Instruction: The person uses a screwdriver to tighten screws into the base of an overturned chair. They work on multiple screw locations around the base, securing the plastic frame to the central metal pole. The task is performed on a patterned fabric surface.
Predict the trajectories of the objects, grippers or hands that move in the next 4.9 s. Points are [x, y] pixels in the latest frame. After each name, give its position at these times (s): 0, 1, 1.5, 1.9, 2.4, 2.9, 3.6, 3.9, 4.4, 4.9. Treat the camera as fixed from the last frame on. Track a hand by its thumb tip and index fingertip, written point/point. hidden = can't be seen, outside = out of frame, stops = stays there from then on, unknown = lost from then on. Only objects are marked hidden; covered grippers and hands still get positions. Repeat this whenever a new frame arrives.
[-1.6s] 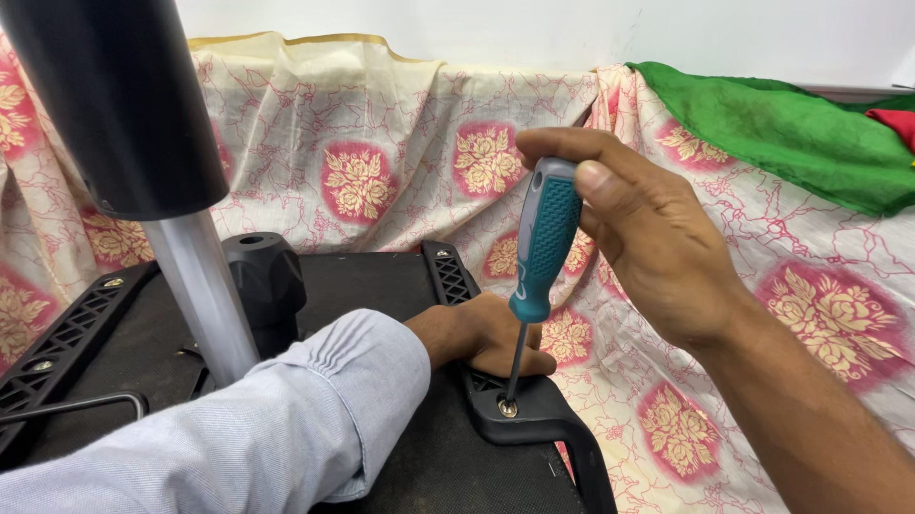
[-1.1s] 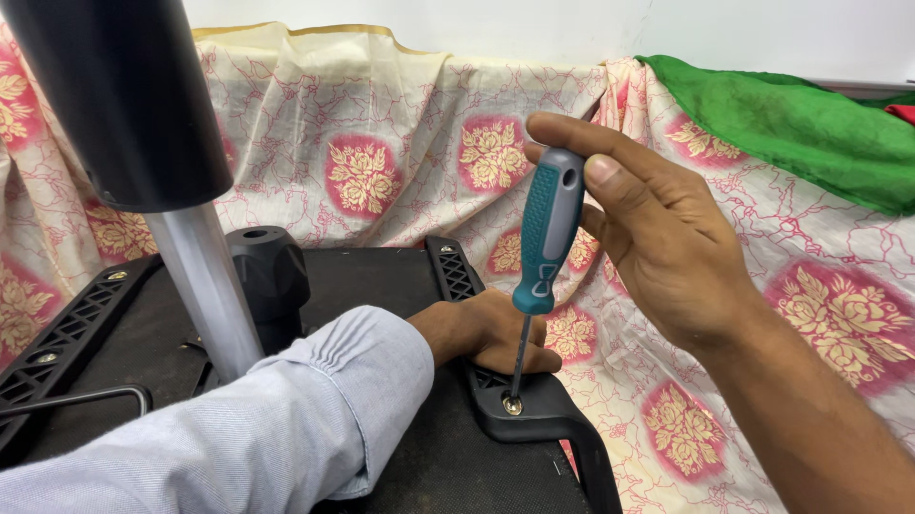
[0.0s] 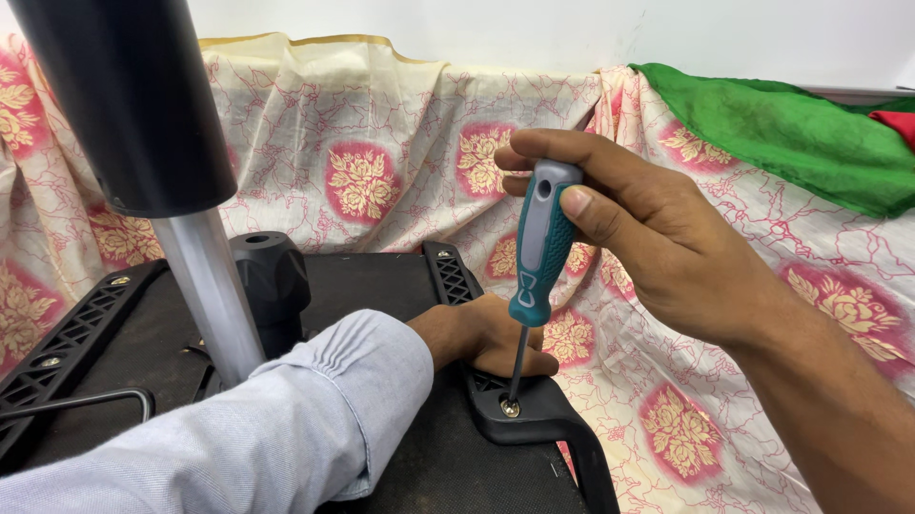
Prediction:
teal and grey screwdriver: [539, 266] [533, 272] [554, 274] [546, 265] [539, 270] [540, 276] [561, 289] [566, 280] [544, 280] [516, 266]
brass-coloured screw: [510, 408] [511, 407] [512, 410] [514, 409] [511, 408] [509, 408] [516, 411] [516, 410] [500, 407] [489, 404]
right hand: [572, 198]/[521, 142] [551, 211]/[504, 153] [522, 223]/[536, 202] [556, 211]/[515, 165] [545, 227]/[509, 173] [529, 248]/[510, 185] [589, 167]/[539, 222] [572, 142]/[580, 221] [553, 142]/[568, 214] [545, 113]/[510, 177]

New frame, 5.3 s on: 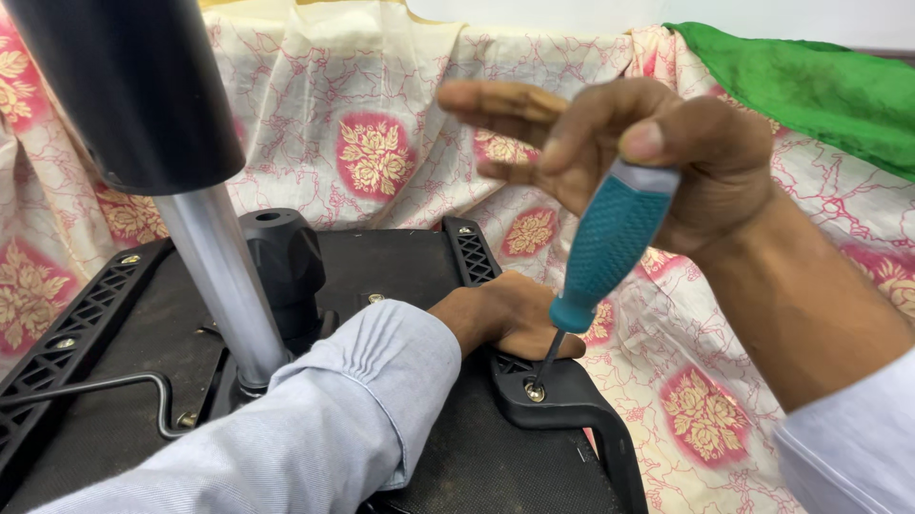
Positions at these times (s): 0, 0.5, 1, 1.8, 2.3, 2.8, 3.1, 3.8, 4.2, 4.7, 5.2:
teal and grey screwdriver: [598, 266] [569, 247] [588, 252] [604, 257] [578, 291] [559, 290] [556, 302] [588, 263] [572, 247] [575, 258] [598, 259]
brass-coloured screw: [535, 391] [528, 386] [535, 393] [551, 404] [540, 406] [528, 404] [528, 401] [533, 397] stops
left hand: [575, 345]/[555, 343] [580, 352]/[547, 346] [579, 350]/[549, 341] [588, 358]/[567, 342] [585, 361]/[567, 343] [581, 361]/[556, 348] [581, 356]/[563, 334] [573, 348]/[555, 336] stops
right hand: [652, 129]/[580, 163] [588, 56]/[617, 135] [627, 95]/[600, 131] [678, 100]/[663, 182] [676, 105]/[652, 183] [596, 151]/[617, 198] [570, 167]/[599, 232] [614, 100]/[588, 175] [603, 163]/[565, 97] [584, 218]/[589, 107] [567, 205]/[625, 121]

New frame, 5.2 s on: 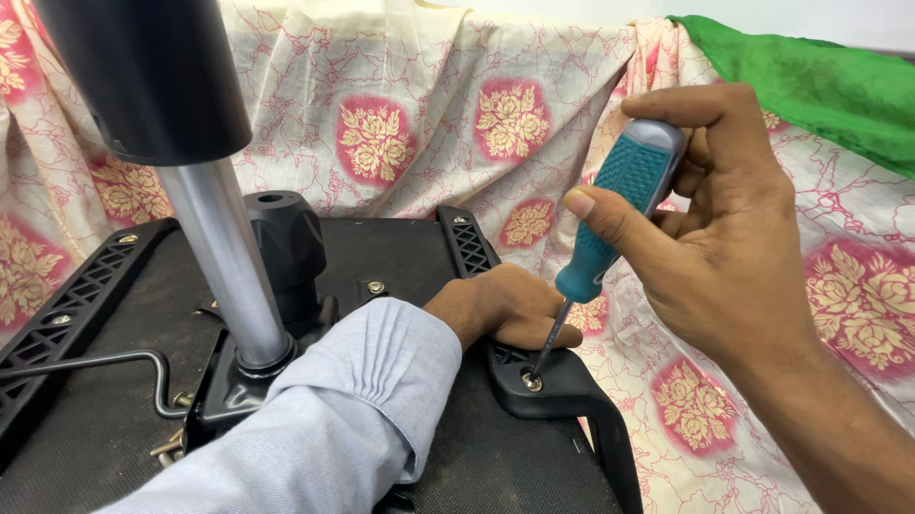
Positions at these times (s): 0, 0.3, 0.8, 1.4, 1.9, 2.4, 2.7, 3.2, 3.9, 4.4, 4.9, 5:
teal and grey screwdriver: [598, 246] [573, 248] [575, 246] [570, 248] [578, 243] [602, 243] [599, 235] [610, 242] [648, 250] [669, 257] [622, 252] [612, 246]
brass-coloured screw: [532, 381] [541, 382] [538, 378] [538, 377] [536, 378] [556, 374] [554, 374] [540, 383] [557, 387] [574, 393] [591, 390] [590, 388]
left hand: [571, 340]/[542, 334] [577, 339]/[546, 335] [580, 340]/[554, 330] [580, 343]/[553, 332] [581, 343]/[551, 335] [587, 335]/[558, 330] [582, 341]/[545, 338] [579, 346]/[547, 334] [593, 351]/[560, 346] [651, 415]/[569, 408] [613, 375]/[581, 368] [612, 372]/[577, 370]
right hand: [567, 191]/[627, 105] [570, 183]/[556, 117] [599, 177]/[572, 116] [608, 171]/[566, 120] [583, 186]/[575, 125] [573, 172]/[589, 134] [627, 173]/[569, 102] [593, 189]/[597, 159] [645, 225]/[658, 139] [663, 241]/[673, 159] [657, 191]/[611, 103] [659, 168]/[596, 91]

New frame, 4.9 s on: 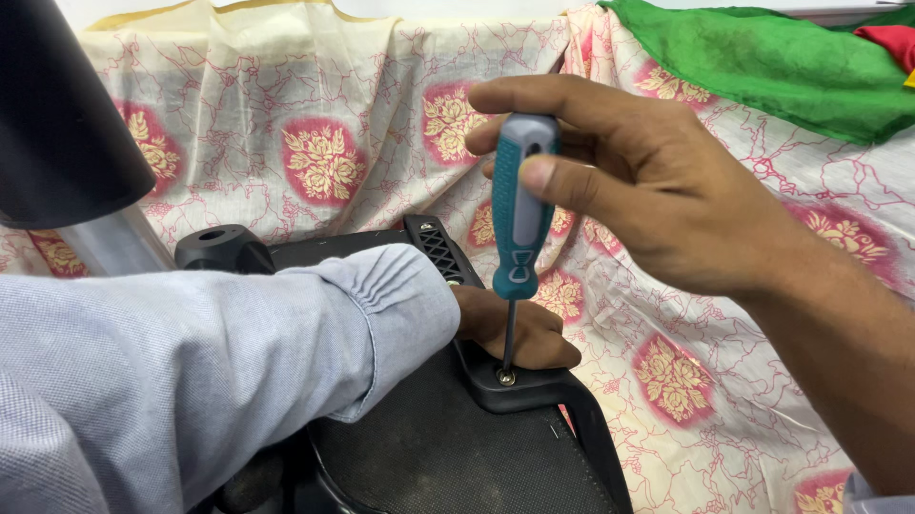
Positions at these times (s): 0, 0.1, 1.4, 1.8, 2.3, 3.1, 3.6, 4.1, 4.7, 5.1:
left hand: [570, 357]/[544, 356] [568, 355]/[541, 358] [563, 352]/[529, 371] [563, 351]/[538, 368] [566, 353]/[546, 356] [562, 358]/[540, 365] [567, 359]/[544, 365] [563, 354]/[529, 372] [556, 359]/[528, 369] [545, 369]/[529, 363]
right hand: [535, 178]/[487, 99] [531, 156]/[472, 90] [543, 136]/[514, 103] [553, 163]/[511, 120] [559, 155]/[524, 107] [562, 148]/[505, 90] [515, 177]/[492, 131] [558, 165]/[503, 94] [492, 182]/[483, 128] [477, 169]/[544, 137]

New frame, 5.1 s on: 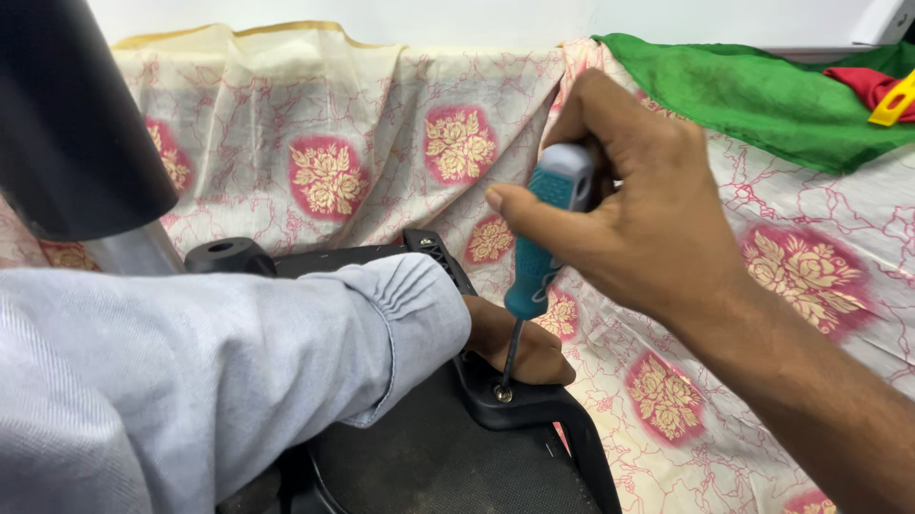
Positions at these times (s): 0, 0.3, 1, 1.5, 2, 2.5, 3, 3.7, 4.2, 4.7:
teal and grey screwdriver: [536, 263] [516, 267] [555, 273] [522, 281] [547, 252] [600, 224] [616, 264] [523, 274] [419, 305] [305, 427]
left hand: [549, 386]/[533, 379] [558, 383]/[538, 382] [572, 379]/[547, 386] [568, 374]/[535, 386] [567, 370]/[536, 383] [566, 311]/[562, 325] [511, 299]/[502, 254] [371, 460]/[397, 371] [226, 399]/[264, 388] [79, 473]/[108, 458]
right hand: [500, 191]/[563, 164] [480, 205]/[491, 192] [600, 124]/[623, 182] [542, 133]/[562, 196] [564, 107]/[549, 162] [621, 103]/[619, 118] [638, 178]/[630, 179] [507, 222]/[511, 199] [382, 333]/[394, 257] [307, 452]/[303, 383]

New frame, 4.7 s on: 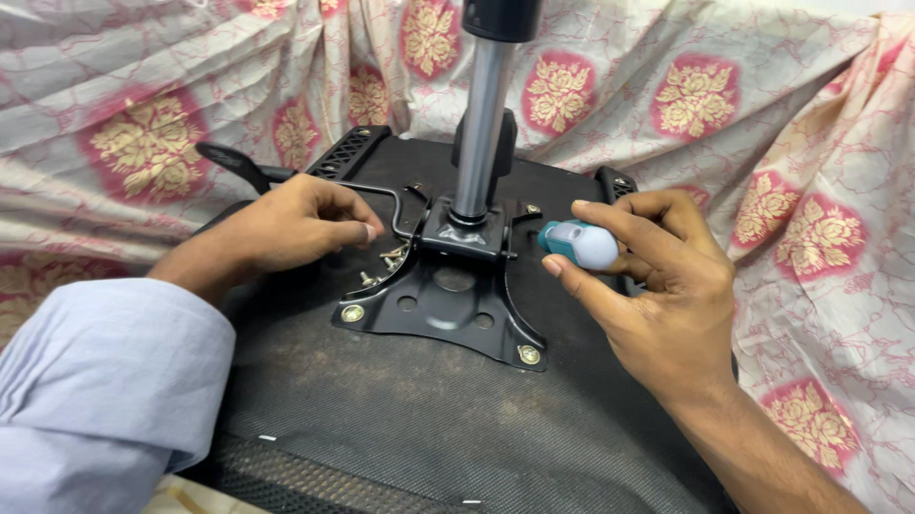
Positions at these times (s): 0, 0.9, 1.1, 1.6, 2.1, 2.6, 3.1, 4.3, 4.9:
teal and grey screwdriver: [565, 241] [559, 238] [566, 236] [642, 225] [780, 201] [756, 256] [686, 229] [678, 220] [675, 219]
brass-coloured screw: [393, 254] [384, 237] [368, 240] [424, 215] hidden hidden hidden hidden hidden
left hand: [374, 234]/[384, 237] [390, 248]/[382, 233] [360, 247]/[364, 231] [415, 204]/[413, 191] [671, 176]/[677, 163] [623, 178]/[612, 169] [625, 193]/[611, 192] [636, 189]/[634, 183] [641, 191]/[641, 184]
right hand: [557, 261]/[578, 208] [560, 262]/[579, 215] [570, 257]/[589, 211] [690, 205]/[691, 198] outside/[870, 226] [733, 281]/[731, 271] [666, 215]/[666, 235] [652, 211]/[643, 236] [650, 212]/[640, 235]

